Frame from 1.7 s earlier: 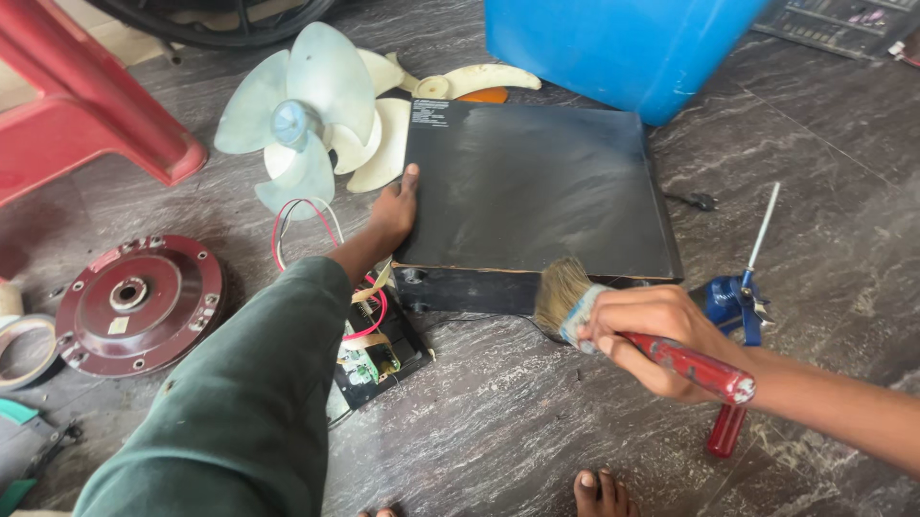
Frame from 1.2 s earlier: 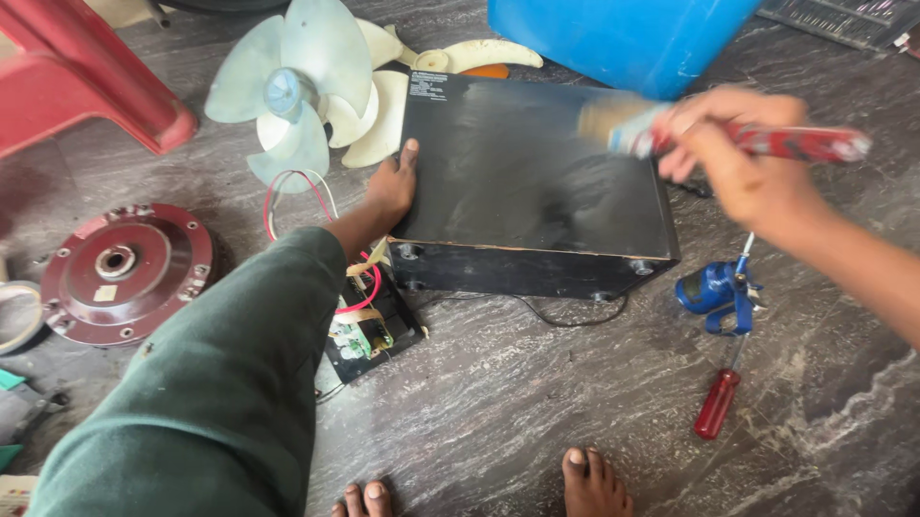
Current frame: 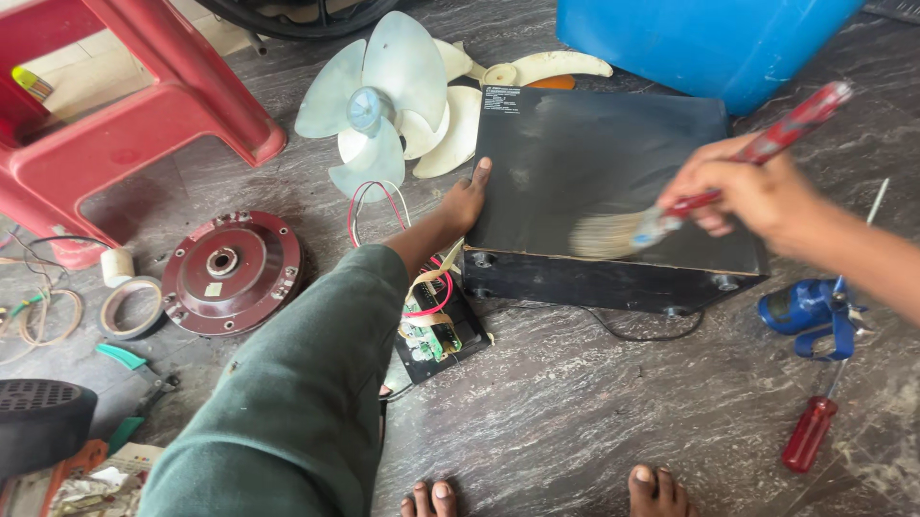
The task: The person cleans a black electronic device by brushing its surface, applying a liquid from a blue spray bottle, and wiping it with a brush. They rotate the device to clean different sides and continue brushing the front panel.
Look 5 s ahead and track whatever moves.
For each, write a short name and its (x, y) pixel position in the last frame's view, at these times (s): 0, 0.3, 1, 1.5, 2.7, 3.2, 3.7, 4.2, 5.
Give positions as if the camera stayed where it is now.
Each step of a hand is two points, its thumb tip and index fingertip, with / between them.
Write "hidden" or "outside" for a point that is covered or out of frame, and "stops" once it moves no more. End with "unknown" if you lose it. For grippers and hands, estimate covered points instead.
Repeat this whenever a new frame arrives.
red-handled paintbrush: (697, 198) (733, 208) (778, 200) (772, 205) outside (818, 187) (830, 184) (795, 222) (812, 220)
left hand: (485, 157)/(468, 181) (509, 149)/(463, 142) (571, 127)/(529, 99) (600, 145)/(568, 115) (711, 147)/(715, 121) (671, 150)/(656, 127) (627, 167)/(613, 142) (632, 186)/(619, 160) (653, 173)/(644, 144)
right hand: (688, 170)/(671, 193) (724, 229)/(729, 237) (727, 205)/(711, 203) (741, 213)/(762, 201) (860, 144)/(852, 151) (809, 176)/(802, 182) (798, 180)/(794, 182) (812, 143)/(796, 189) (805, 170)/(809, 206)

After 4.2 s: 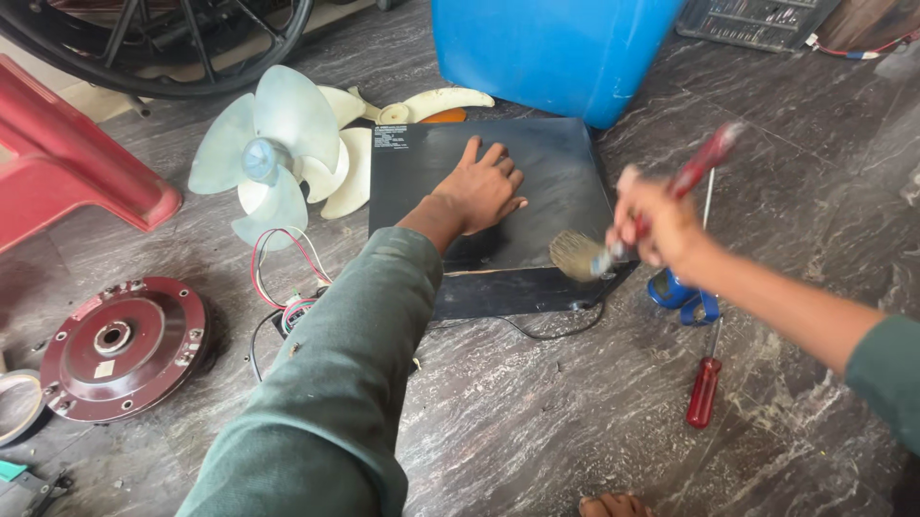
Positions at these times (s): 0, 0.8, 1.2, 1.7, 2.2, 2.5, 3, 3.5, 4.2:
red-handled paintbrush: (650, 215) (667, 212) (708, 147) (608, 201) (577, 191) (565, 207) (490, 209) (536, 150) (438, 147)
left hand: (524, 202)/(510, 181) (538, 189)/(527, 164) (495, 192)/(483, 166) (439, 187)/(427, 157) (417, 193)/(404, 159) (401, 206)/(395, 173) (387, 165)/(362, 147) (378, 189)/(358, 169) (379, 191)/(359, 171)
right hand: (647, 149)/(645, 188) (653, 171)/(662, 201) (680, 126)/(678, 153) (576, 197)/(568, 202) (568, 186)/(561, 199) (564, 209)/(556, 205) (488, 209)/(487, 207) (523, 155)/(543, 157) (425, 155)/(447, 159)

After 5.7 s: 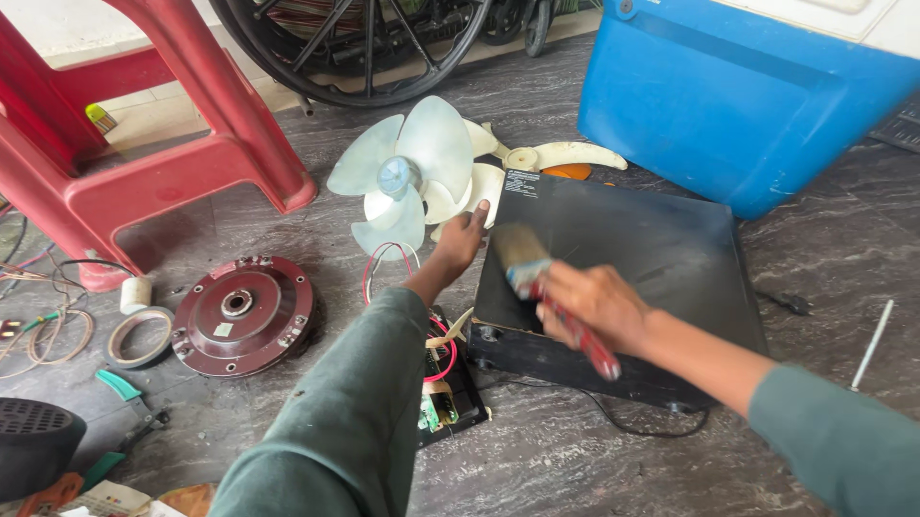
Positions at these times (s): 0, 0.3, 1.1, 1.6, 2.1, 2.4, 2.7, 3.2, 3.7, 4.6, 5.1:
red-handled paintbrush: (551, 297) (638, 336) (702, 254) (609, 354) (687, 306) (683, 246) (581, 326) (580, 267) (607, 184) (644, 428) (757, 356)
left hand: (485, 201)/(485, 229) (498, 205)/(486, 230) (486, 226)/(481, 248) (490, 221)/(483, 235) (490, 215)/(480, 235) (485, 215)/(476, 238) (481, 211)/(475, 240) (478, 225)/(480, 266) (481, 229)/(499, 279) (481, 237)/(470, 259) (484, 234)/(473, 267)
right hand: (543, 314)/(548, 297) (641, 348)/(623, 325) (683, 252)/(679, 239) (614, 371)/(594, 355) (665, 316)/(658, 308) (662, 239)/(658, 238) (584, 331)/(576, 330) (574, 276)/(567, 280) (581, 193)/(578, 200) (637, 467)/(628, 455) (732, 364)/(711, 359)

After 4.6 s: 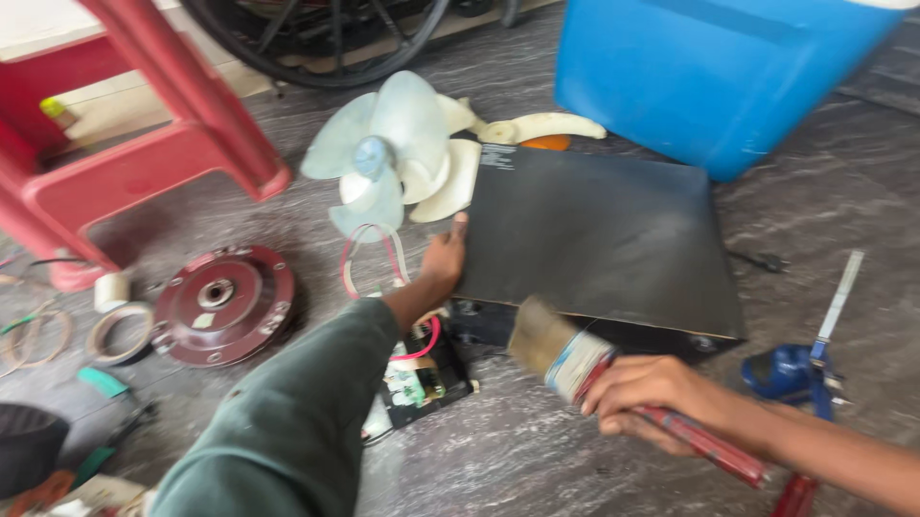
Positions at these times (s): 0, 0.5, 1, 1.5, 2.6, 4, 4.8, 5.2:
red-handled paintbrush: (625, 391) (737, 315) (585, 230) (577, 137) (549, 280) (674, 232) (690, 409) (679, 436)
right hand: (620, 428)/(611, 418) (707, 324)/(687, 321) (577, 231)/(570, 242) (554, 123)/(551, 133) (542, 287)/(536, 294) (655, 247)/(642, 229) (710, 451)/(686, 430) (708, 456)/(684, 455)

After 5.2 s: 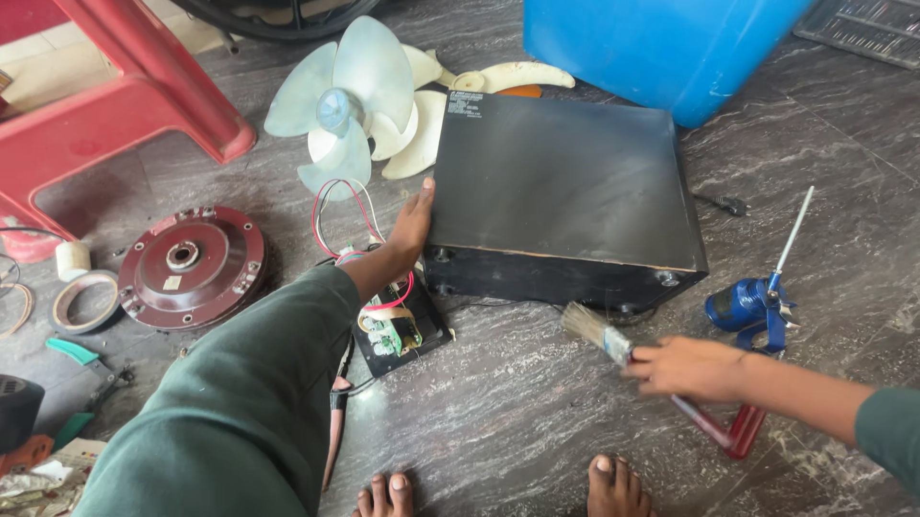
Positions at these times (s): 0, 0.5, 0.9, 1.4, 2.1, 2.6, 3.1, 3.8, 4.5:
red-handled paintbrush: (644, 371) (664, 356) (664, 356) (664, 356) (664, 356) (664, 356) (664, 356) (637, 324) (622, 305)
black subwoofer speaker: (558, 198) (558, 198) (562, 204) (561, 213) (575, 120) (575, 114) (553, 100) (545, 111) (549, 112)
left hand: (428, 179)/(440, 187) (436, 200)/(442, 209) (435, 193)/(451, 203) (434, 188)/(421, 234) (429, 204)/(426, 207) (413, 71)/(397, 77) outside outside outside
right hand: (673, 392)/(651, 393) (669, 305)/(710, 325) (725, 251)/(720, 258) (678, 210)/(666, 237) (654, 163)/(761, 102) (586, 212)/(672, 115) (568, 260)/(610, 103) (586, 378)/(563, 339) (607, 320)/(618, 279)

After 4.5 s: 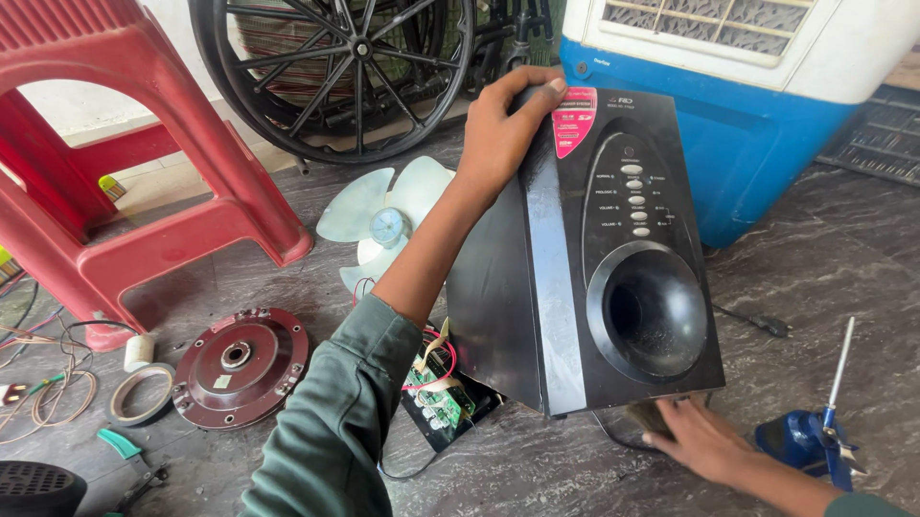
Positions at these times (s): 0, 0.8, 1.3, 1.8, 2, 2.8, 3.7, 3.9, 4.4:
red-handled paintbrush: (664, 424) (728, 311) (805, 157) (714, 210) (730, 163) (757, 159) (645, 204) (651, 273) (580, 414)
black subwoofer speaker: (579, 251) (581, 241) (574, 241) (571, 235) (574, 240) (567, 234) (553, 232) (558, 250) (581, 281)
left hand: (558, 85)/(559, 79) (549, 76)/(556, 76) (543, 77)/(546, 85) (519, 63)/(545, 82) (520, 67)/(546, 81) (518, 68)/(544, 80) (544, 82)/(491, 59) (571, 104)/(528, 75) (561, 113)/(527, 122)
right hand: (648, 441)/(657, 395) (723, 291)/(696, 265) (878, 164)/(800, 171) (709, 192)/(675, 192) (732, 159)/(699, 169) (753, 143)/(723, 160) (663, 211)/(652, 168) (659, 296)/(668, 229) (577, 447)/(570, 390)

